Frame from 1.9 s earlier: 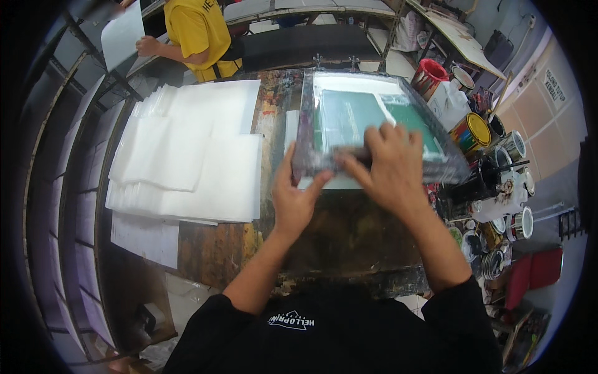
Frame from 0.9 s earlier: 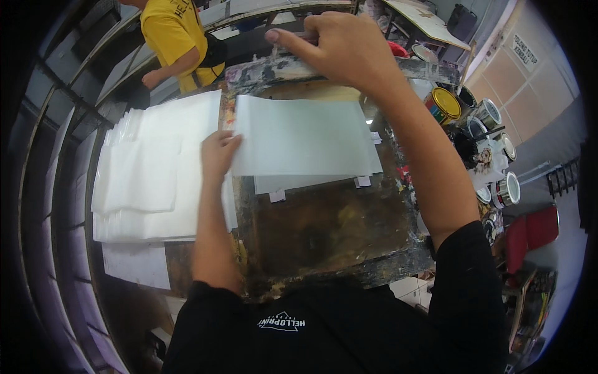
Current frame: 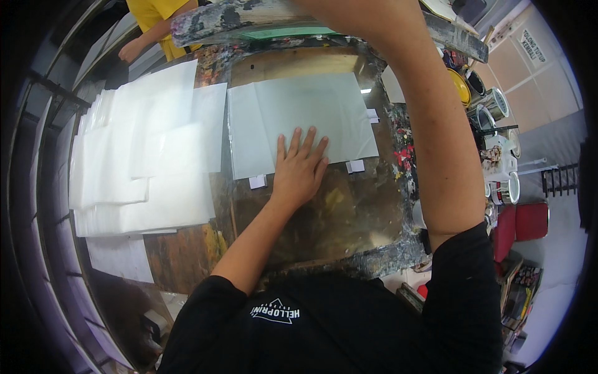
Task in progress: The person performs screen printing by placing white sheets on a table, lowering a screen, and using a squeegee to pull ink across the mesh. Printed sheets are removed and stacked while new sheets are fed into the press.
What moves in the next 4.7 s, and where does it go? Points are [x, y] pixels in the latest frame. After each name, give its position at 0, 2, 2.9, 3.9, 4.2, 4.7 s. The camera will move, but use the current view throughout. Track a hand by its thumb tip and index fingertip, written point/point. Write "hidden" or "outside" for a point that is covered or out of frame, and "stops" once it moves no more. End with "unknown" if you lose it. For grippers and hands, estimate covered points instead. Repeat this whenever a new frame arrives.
screen printing frame with green mesh: [322, 26] [323, 113] [295, 14] [266, 34] [275, 35] [264, 41]
wooden squeegee: hidden [308, 157] outside outside outside [318, 3]
translucent white sheet: [301, 123] [301, 123] [298, 119] [172, 127] stops
left hand: [325, 160]/[325, 138] [286, 197]/[249, 162] [239, 131]/[223, 114] [86, 166]/[73, 161] [87, 166]/[76, 161] [87, 159]/[84, 159]
right hand: outside [305, 160]/[313, 141] outside outside outside outside/[352, 1]

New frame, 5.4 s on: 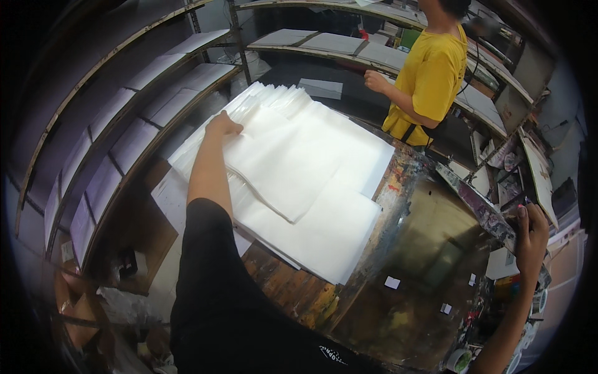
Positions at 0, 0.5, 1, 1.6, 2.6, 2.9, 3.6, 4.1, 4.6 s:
screen printing frame with green mesh: [478, 206] [477, 204] [482, 209] [488, 211] [512, 214] [516, 213] [513, 214] [511, 207] [513, 204]
wooden squeegee: [519, 211] [516, 215] [513, 216] [511, 217] [522, 172] hidden hidden hidden hidden
bundle of white sheets: [278, 164] [282, 164] [281, 160] [283, 158] [303, 56] [439, 188] [430, 245] [437, 126] [458, 235]
left hand: [237, 131]/[222, 113] [238, 133]/[228, 122] [238, 132]/[226, 125] [237, 129]/[226, 115] [239, 20]/[228, 22] [375, 99]/[354, 98] [406, 189]/[398, 189] [308, 19]/[283, 19] [403, 145]/[388, 138]
right hand: [524, 207]/[525, 218] [521, 210]/[523, 221] [516, 212]/[522, 223] [513, 211]/[520, 226] [516, 168]/[516, 183] [525, 154]/[519, 163] [531, 157]/[532, 151] [517, 152]/[515, 155] [524, 149]/[517, 151]

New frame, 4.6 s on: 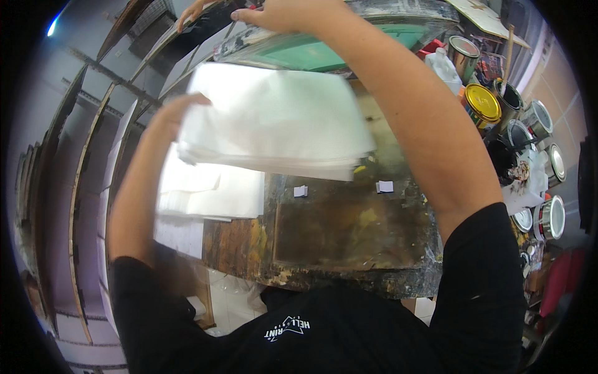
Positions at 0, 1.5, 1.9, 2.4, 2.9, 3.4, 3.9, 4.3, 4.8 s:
screen printing frame with green mesh: [322, 45] [322, 58] [320, 61] [321, 62] [323, 55] [323, 51] [321, 55] stops
bundle of white sheets: [273, 122] [336, 143] [334, 143] [333, 144] [333, 144] [342, 148] stops
left hand: [207, 104]/[208, 106] [283, 140]/[281, 143] [283, 141]/[282, 145] [288, 143]/[278, 147] [325, 118]/[313, 97] [374, 104]/[366, 96] [397, 168]/[402, 139] [393, 168]/[396, 134] unknown
right hand: [237, 18]/[276, 12] [239, 23]/[274, 3] [239, 23]/[280, 9] [240, 24]/[294, 14] [241, 21]/[298, 22] [243, 18]/[288, 10] [242, 22]/[294, 21] [237, 23]/[297, 29] [232, 21]/[290, 35]

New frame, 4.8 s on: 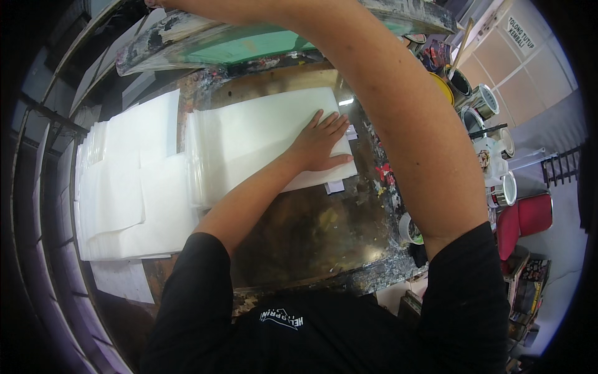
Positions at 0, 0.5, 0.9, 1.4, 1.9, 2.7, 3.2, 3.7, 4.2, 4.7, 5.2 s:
screen printing frame with green mesh: [271, 39] [272, 45] [271, 49] [283, 48] [278, 50] [274, 53] [264, 49] stops
right hand: outside/[234, 10] outside outside outside outside outside [165, 2]/[255, 1] [163, 0]/[253, 13] [164, 4]/[255, 16] [164, 9]/[247, 13] [163, 12]/[247, 14]

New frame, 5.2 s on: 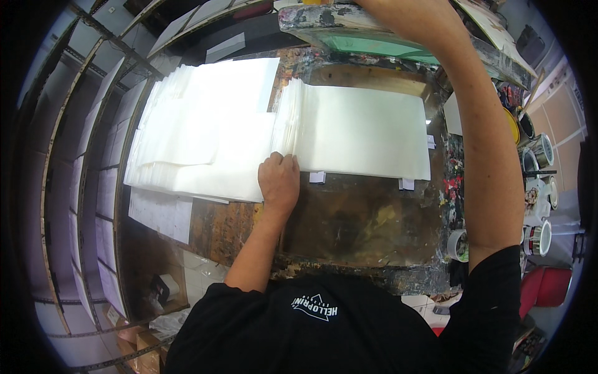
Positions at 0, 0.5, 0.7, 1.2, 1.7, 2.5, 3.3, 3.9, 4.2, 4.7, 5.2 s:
screen printing frame with green mesh: [394, 41] [393, 43] [394, 43] [394, 45] [388, 47] [388, 49] [396, 43] [396, 42] [387, 43] [399, 45] [387, 54]
left hand: [294, 159]/[290, 165] [294, 158]/[289, 167] [294, 160]/[288, 169] [306, 172]/[303, 159] [327, 153]/[329, 128] [355, 93]/[343, 84] [394, 110]/[382, 91] unknown
right hand: outside/[381, 12] outside/[385, 16] outside/[387, 16] outside/[386, 11] outside/[390, 6] outside outside/[384, 1] outside/[382, 3] outside/[377, 11] outside/[389, 13] [341, 25]/[382, 23]

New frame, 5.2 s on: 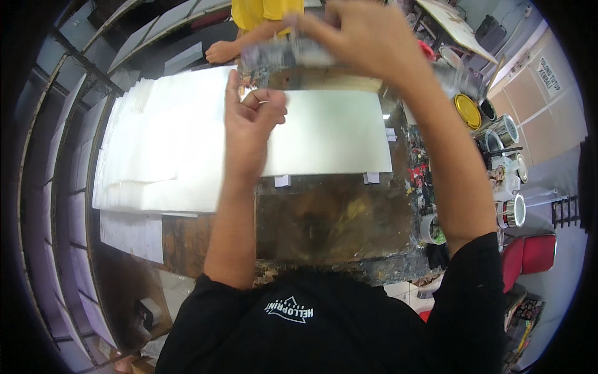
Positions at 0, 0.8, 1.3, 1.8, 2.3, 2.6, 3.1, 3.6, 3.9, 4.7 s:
screen printing frame with green mesh: [341, 54] [345, 127] [345, 131] [345, 131] [351, 112] [360, 75] [351, 54] [359, 55] [356, 49] [352, 51]
wooden squeegee: hidden [329, 183] [323, 86] [318, 85] [328, 148] [330, 38] [322, 7] [331, 22] [328, 12] [322, 8]
translucent white sheet: hidden hidden hidden hidden hidden [319, 134] [319, 134] [319, 134] [315, 133] [311, 122]
left hand: [283, 95]/[240, 74] [307, 208]/[278, 171] [306, 213]/[274, 171] [307, 207]/[273, 170] [300, 168]/[266, 138] [324, 186]/[288, 147] [320, 199]/[276, 167] [310, 181]/[281, 160] [265, 158]/[257, 158] [231, 123]/[223, 127]
right hand: [295, 29]/[335, 25] [340, 192]/[331, 177] [331, 89]/[324, 80] [324, 92]/[321, 82] [313, 159]/[342, 134] [298, 46]/[347, 42] [286, 2]/[346, 27] [297, 26]/[345, 32] [294, 16]/[343, 24] [292, 7]/[342, 23]

